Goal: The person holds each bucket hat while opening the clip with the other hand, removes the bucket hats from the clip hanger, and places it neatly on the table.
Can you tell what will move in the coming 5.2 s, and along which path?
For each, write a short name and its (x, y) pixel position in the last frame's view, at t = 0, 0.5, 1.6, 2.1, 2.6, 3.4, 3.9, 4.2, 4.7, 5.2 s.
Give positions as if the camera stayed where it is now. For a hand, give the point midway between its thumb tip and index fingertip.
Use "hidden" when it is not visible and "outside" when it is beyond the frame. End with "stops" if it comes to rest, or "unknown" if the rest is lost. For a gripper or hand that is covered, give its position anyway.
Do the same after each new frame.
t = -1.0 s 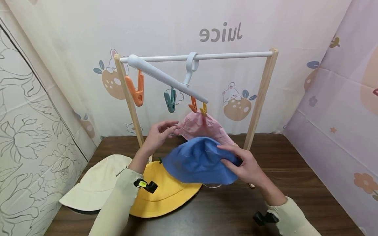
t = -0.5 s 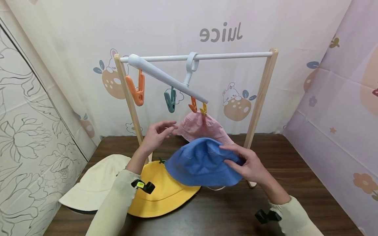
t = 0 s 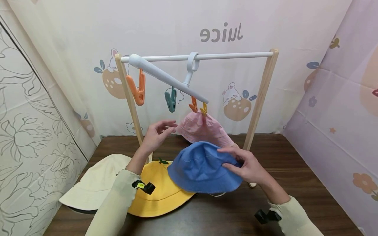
blue bucket hat: (204, 167) (207, 170) (206, 177) (206, 177) (206, 175) (207, 177) (208, 179) (209, 181) (211, 184) (211, 184)
right hand: (228, 160) (229, 162) (227, 168) (226, 167) (227, 165) (227, 164) (227, 167) (226, 169) (229, 173) (230, 174)

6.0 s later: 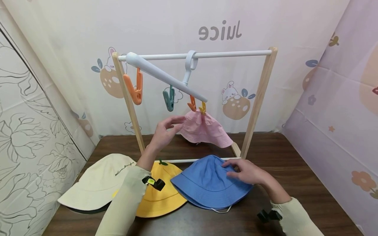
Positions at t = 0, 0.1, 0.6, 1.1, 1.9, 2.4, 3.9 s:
left hand: (189, 122) (189, 121) (191, 121) (192, 120) (192, 117) (193, 116) (196, 111)
right hand: (231, 172) (231, 172) (231, 168) (229, 164) (224, 154) (220, 149) (219, 124)

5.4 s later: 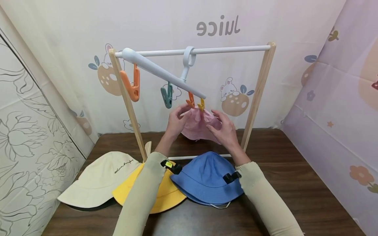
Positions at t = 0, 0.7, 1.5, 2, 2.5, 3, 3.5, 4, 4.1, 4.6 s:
pink bucket hat: (200, 125) (199, 127) (201, 130) (201, 131) stops
left hand: (197, 107) (196, 109) (195, 111) (196, 108) (199, 108) (203, 106) stops

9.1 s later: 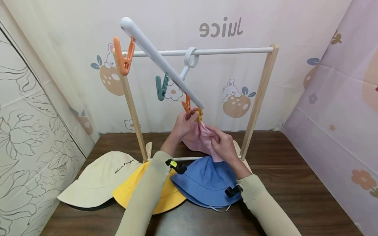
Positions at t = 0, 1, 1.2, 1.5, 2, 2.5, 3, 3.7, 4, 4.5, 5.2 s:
pale blue clip hanger with colored clips: (178, 80) (180, 79) (180, 79) (180, 80) (178, 81) (178, 81) (180, 83) (191, 84) stops
left hand: (204, 111) (202, 110) (202, 109) (202, 109) (204, 109) (205, 108) (205, 107) (203, 111) (201, 114) (197, 116) (191, 120)

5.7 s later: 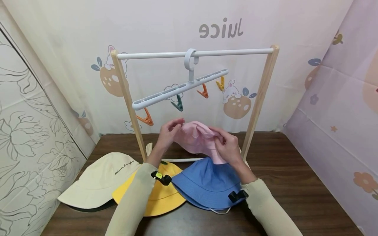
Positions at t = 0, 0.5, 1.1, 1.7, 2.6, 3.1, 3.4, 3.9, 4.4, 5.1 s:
pink bucket hat: (199, 140) (199, 140) (202, 142) (207, 146) (218, 153) (226, 155) (230, 158) (238, 162) (247, 165) (256, 176)
left hand: (187, 122) (183, 124) (180, 128) (177, 134) (174, 140) (169, 142) (167, 143) (166, 146) (164, 148) (160, 153)
right hand: (219, 133) (220, 132) (223, 135) (230, 138) (246, 145) (256, 148) (260, 150) (268, 153) (276, 155) (283, 164)

